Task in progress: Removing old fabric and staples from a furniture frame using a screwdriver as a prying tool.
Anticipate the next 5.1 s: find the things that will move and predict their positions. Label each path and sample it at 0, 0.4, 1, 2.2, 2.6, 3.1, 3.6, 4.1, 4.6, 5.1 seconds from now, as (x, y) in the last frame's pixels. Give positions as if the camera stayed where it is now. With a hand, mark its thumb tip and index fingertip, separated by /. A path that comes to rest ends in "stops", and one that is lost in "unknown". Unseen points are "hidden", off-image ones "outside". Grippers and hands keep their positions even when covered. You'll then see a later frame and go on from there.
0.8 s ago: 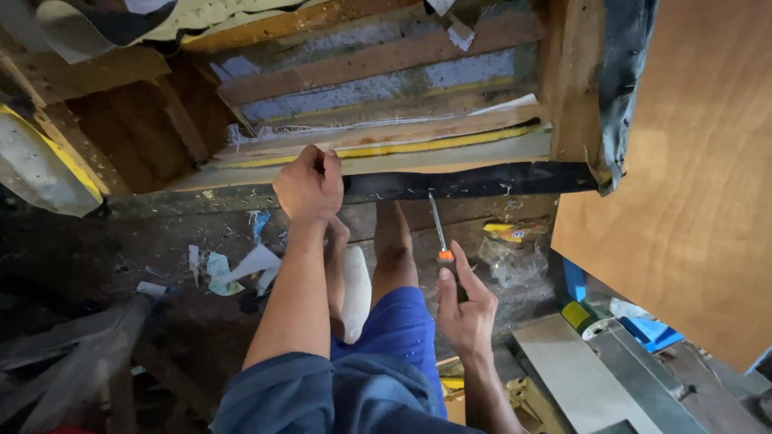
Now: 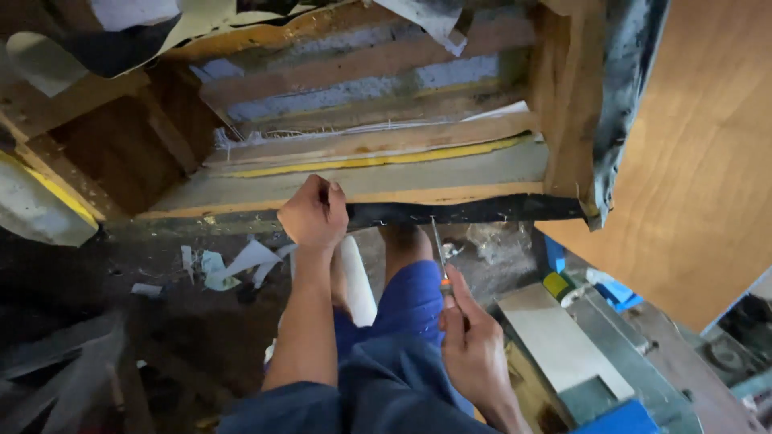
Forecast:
orange and black handled screwdriver: (445, 281) (449, 261) (450, 276) (452, 262) (434, 258) (424, 272) (404, 277) (409, 266) (398, 252) (431, 241)
right hand: (450, 301)/(450, 266) (448, 270)/(450, 254) (453, 298)/(450, 271) (456, 272)/(455, 269) (448, 262)/(425, 271) (428, 288)/(423, 273) (408, 291)/(400, 275) (415, 278)/(406, 267) (416, 249)/(379, 257) (438, 249)/(437, 235)

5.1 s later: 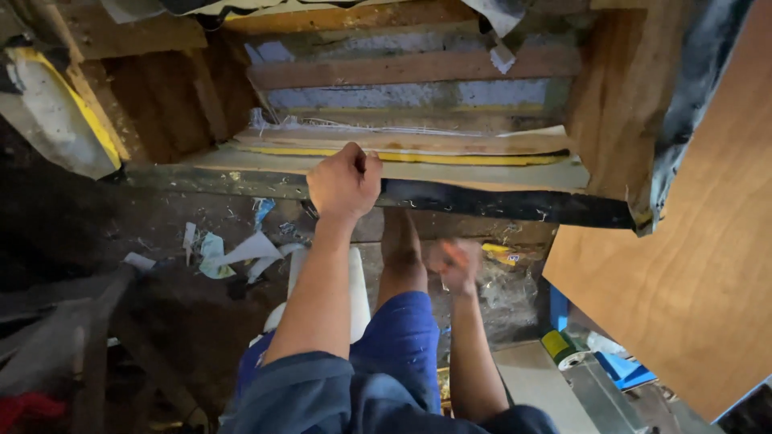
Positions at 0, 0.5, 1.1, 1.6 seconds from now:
orange and black handled screwdriver: (449, 250) (465, 253) (448, 251) (479, 247)
right hand: (454, 259)/(456, 244) (459, 262)/(468, 254) (462, 247)/(439, 267) (491, 281)/(471, 284)

